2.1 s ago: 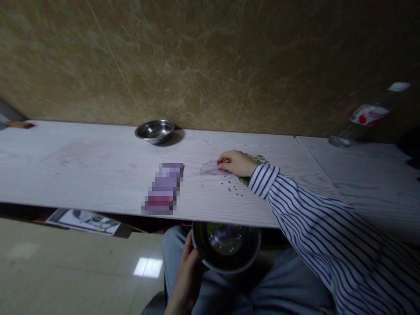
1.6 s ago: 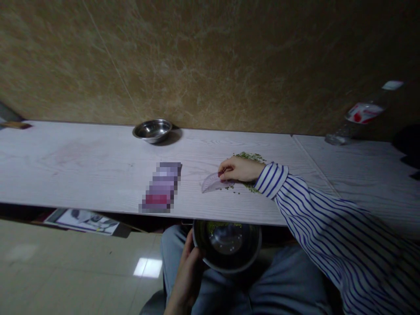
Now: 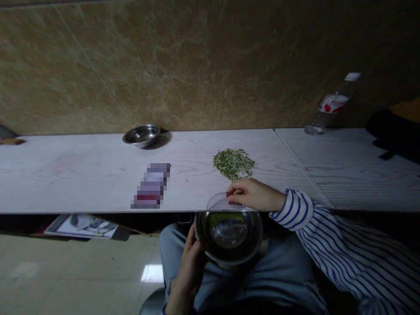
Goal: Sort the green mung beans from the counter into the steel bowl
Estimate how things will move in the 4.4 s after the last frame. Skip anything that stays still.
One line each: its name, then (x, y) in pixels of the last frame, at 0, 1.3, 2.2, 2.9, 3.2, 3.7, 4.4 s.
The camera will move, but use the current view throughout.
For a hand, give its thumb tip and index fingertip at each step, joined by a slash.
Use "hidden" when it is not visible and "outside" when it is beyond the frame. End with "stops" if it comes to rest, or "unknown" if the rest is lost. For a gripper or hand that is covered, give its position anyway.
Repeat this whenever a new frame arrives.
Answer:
clear plastic protractor: (221, 202) (270, 176) (249, 184) (239, 157) (240, 154) (238, 163) (231, 155)
large steel bowl: (229, 236) (242, 245) hidden (243, 239) stops
left hand: (207, 238)/(199, 216) (217, 247)/(213, 228) unknown
right hand: (229, 200)/(226, 201) (278, 176)/(277, 179) (256, 179)/(250, 180) (245, 154)/(240, 155) (245, 151)/(241, 152) (245, 162)/(239, 162) (238, 155)/(231, 155)

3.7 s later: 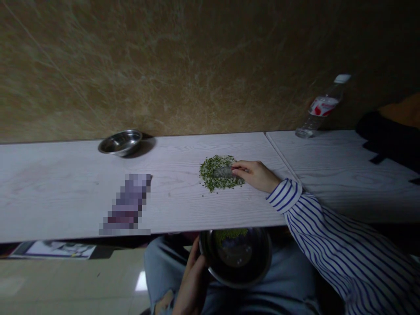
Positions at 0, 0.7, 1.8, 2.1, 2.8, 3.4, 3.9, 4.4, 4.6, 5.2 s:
clear plastic protractor: (226, 172) (218, 164) (221, 187) (224, 190) (234, 198) (238, 211) (238, 212) (234, 211) stops
pile of green mung beans mixed with rice: (220, 172) (221, 176) (218, 178) (219, 178) stops
left hand: (209, 252)/(202, 232) (209, 259)/(205, 234) (206, 256)/(201, 232) (205, 256)/(200, 231) (203, 257)/(199, 232) (202, 254)/(199, 231) (203, 256)/(199, 233) (203, 258)/(199, 233) (205, 261)/(202, 235) (205, 260)/(201, 234)
right hand: (233, 171)/(228, 171) (225, 164)/(218, 163) (230, 187)/(224, 190) (233, 188)/(227, 187) (245, 198)/(239, 197) (253, 209)/(246, 210) (251, 212)/(245, 212) (247, 212)/(241, 213) stops

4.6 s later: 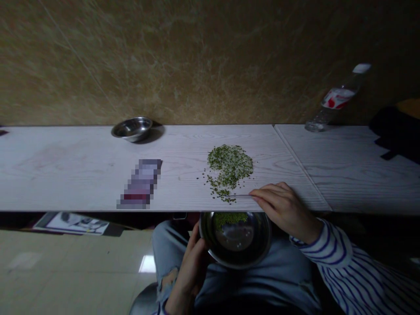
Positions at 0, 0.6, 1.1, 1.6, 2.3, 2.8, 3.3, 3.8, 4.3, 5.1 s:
clear plastic protractor: (242, 195) (241, 195) (238, 194) (233, 193) (229, 195) (223, 201) (223, 197) (218, 209) (226, 198) (205, 166)
large steel bowl: (235, 237) (236, 238) (232, 237) (229, 236) (227, 236) (226, 236) (225, 236) (223, 236) (228, 237) (224, 237)
left hand: (212, 238)/(209, 218) (212, 238)/(207, 217) (208, 238)/(204, 215) (204, 238)/(200, 216) (203, 241)/(200, 216) (202, 239)/(198, 216) (201, 238)/(197, 215) (199, 239)/(195, 216) (203, 239)/(200, 217) (199, 236)/(197, 217)
right hand: (254, 197)/(248, 197) (254, 197)/(248, 196) (249, 196)/(243, 195) (247, 195)/(241, 193) (242, 195)/(236, 193) (239, 200)/(231, 200) (237, 199)/(230, 198) (233, 207)/(227, 208) (240, 203)/(233, 202) (216, 165)/(211, 166)

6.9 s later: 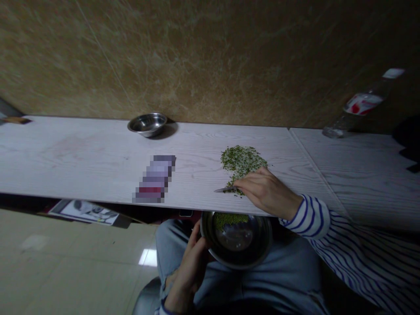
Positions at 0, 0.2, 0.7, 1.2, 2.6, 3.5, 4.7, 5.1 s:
clear plastic protractor: (226, 189) (229, 195) (235, 187) (239, 194) (240, 206) (244, 201) (246, 193) (238, 193)
right hand: (240, 187)/(233, 189) (243, 190)/(235, 190) (248, 187)/(240, 187) (256, 195)/(246, 193) (256, 206)/(249, 203) (259, 202)/(252, 202) (262, 195)/(254, 194) (252, 196)/(243, 193)

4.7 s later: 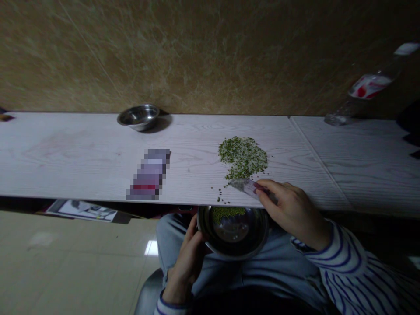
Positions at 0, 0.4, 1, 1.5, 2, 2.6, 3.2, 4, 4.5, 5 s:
clear plastic protractor: (245, 186) (236, 186) (237, 190) (232, 183) (214, 184) (222, 204) (242, 190) (255, 161) (257, 171) (255, 179)
large steel bowl: (232, 230) (231, 230) (230, 230) (229, 230) (220, 233) (230, 235) (241, 238) (242, 236) stops
left hand: (208, 231)/(205, 210) (207, 231)/(203, 209) (206, 233)/(203, 210) (205, 232)/(202, 210) (193, 234)/(193, 211) (202, 235)/(202, 211) (213, 236)/(213, 212) (213, 232)/(213, 211) (216, 234)/(215, 211) (216, 236)/(216, 212)
right hand: (261, 188)/(253, 186) (251, 189)/(242, 186) (253, 192)/(244, 191) (247, 187)/(238, 183) (228, 185)/(221, 184) (238, 201)/(229, 200) (258, 187)/(247, 186) (266, 160)/(257, 157) (268, 171)/(259, 168) (268, 179)/(259, 175)

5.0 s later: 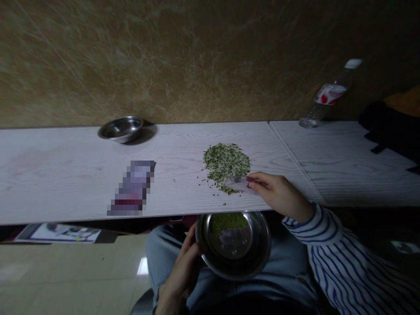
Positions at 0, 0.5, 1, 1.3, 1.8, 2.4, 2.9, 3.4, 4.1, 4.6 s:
clear plastic protractor: (239, 184) (252, 184) (253, 192) (252, 192) (249, 191) (246, 192) (241, 192) (237, 192) (224, 189) (218, 195)
large steel bowl: (233, 243) (232, 244) (234, 244) (235, 244) (234, 244) (233, 244) (232, 243) (233, 243) (227, 242) (222, 241)
left hand: (205, 244)/(204, 220) (204, 245)/(204, 220) (205, 245)/(205, 220) (207, 245)/(205, 220) (205, 245)/(204, 220) (204, 245)/(204, 220) (204, 244)/(203, 220) (204, 245)/(204, 219) (199, 245)/(198, 219) (195, 243)/(193, 216)
right hand: (250, 183)/(242, 180) (263, 183)/(256, 181) (267, 192)/(259, 190) (265, 193)/(258, 191) (262, 192)/(254, 190) (259, 193)/(251, 191) (252, 192)/(244, 191) (249, 191)/(241, 189) (236, 187)/(228, 185) (229, 189)/(220, 188)

